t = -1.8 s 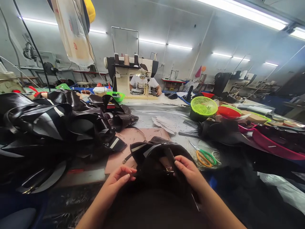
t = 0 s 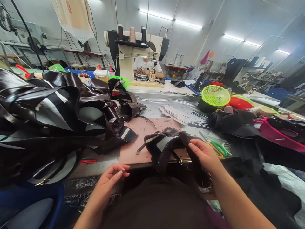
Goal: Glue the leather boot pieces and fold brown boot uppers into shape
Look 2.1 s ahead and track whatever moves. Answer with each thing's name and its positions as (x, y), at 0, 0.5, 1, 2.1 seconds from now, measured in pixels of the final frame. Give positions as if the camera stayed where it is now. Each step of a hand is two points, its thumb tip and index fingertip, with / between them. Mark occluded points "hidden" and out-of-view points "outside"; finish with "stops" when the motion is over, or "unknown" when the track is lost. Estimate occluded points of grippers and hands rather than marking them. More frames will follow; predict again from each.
brown leather boot upper: (168, 148) (168, 147) (171, 142) (170, 141)
left hand: (124, 170)/(124, 173) (120, 164)/(121, 166) (146, 152)/(149, 146) (140, 148)/(133, 138)
right hand: (188, 144)/(186, 145) (189, 143)/(187, 144) (148, 152)/(147, 155) (194, 185)/(193, 187)

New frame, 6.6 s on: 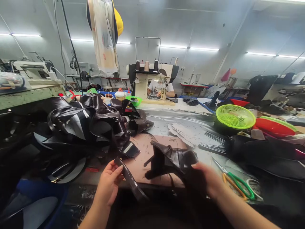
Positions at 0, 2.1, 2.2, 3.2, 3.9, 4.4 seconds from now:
brown leather boot upper: (171, 162) (169, 152) (169, 151) (161, 148) (163, 153) (163, 153)
white notched stiffener sheet: hidden hidden hidden (197, 115) (197, 149) (215, 154)
right hand: (189, 164)/(187, 167) (189, 135)/(186, 135) (188, 133)/(185, 133) (200, 117)/(199, 119) (201, 162)/(197, 152) (223, 157)/(218, 157)

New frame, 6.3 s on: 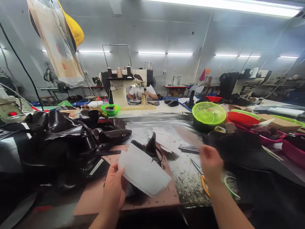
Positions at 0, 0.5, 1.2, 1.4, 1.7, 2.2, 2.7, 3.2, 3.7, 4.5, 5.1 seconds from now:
brown leather boot upper: (145, 153) (145, 153) (145, 153) (145, 153) (138, 170) (128, 178) (131, 177) (139, 173) (142, 175) (123, 180) (125, 181)
white notched stiffener sheet: (143, 170) (162, 220) (138, 197) (158, 208) (179, 189) (184, 190) (144, 181) (154, 176) (161, 196) (178, 217) (175, 193)
white stiffener sheet: hidden (168, 202) (169, 145) hidden hidden hidden hidden hidden hidden hidden hidden
left hand: (126, 165)/(121, 164) (151, 224)/(157, 228) (126, 187)/(125, 183) (149, 194)/(154, 193) (163, 195)/(162, 176) (156, 205)/(154, 187) (155, 221)/(151, 192) (157, 218)/(148, 184) (158, 219)/(147, 185) outside/(165, 207) (159, 216)/(153, 191)
right hand: (199, 149)/(200, 148) (171, 189)/(173, 195) (173, 140)/(175, 146) (164, 205)/(158, 193) (183, 182)/(183, 177) (185, 188)/(183, 186) (148, 179)/(140, 170) (161, 174)/(153, 165) (170, 201)/(160, 192) (187, 208)/(174, 195) (181, 190)/(172, 181)

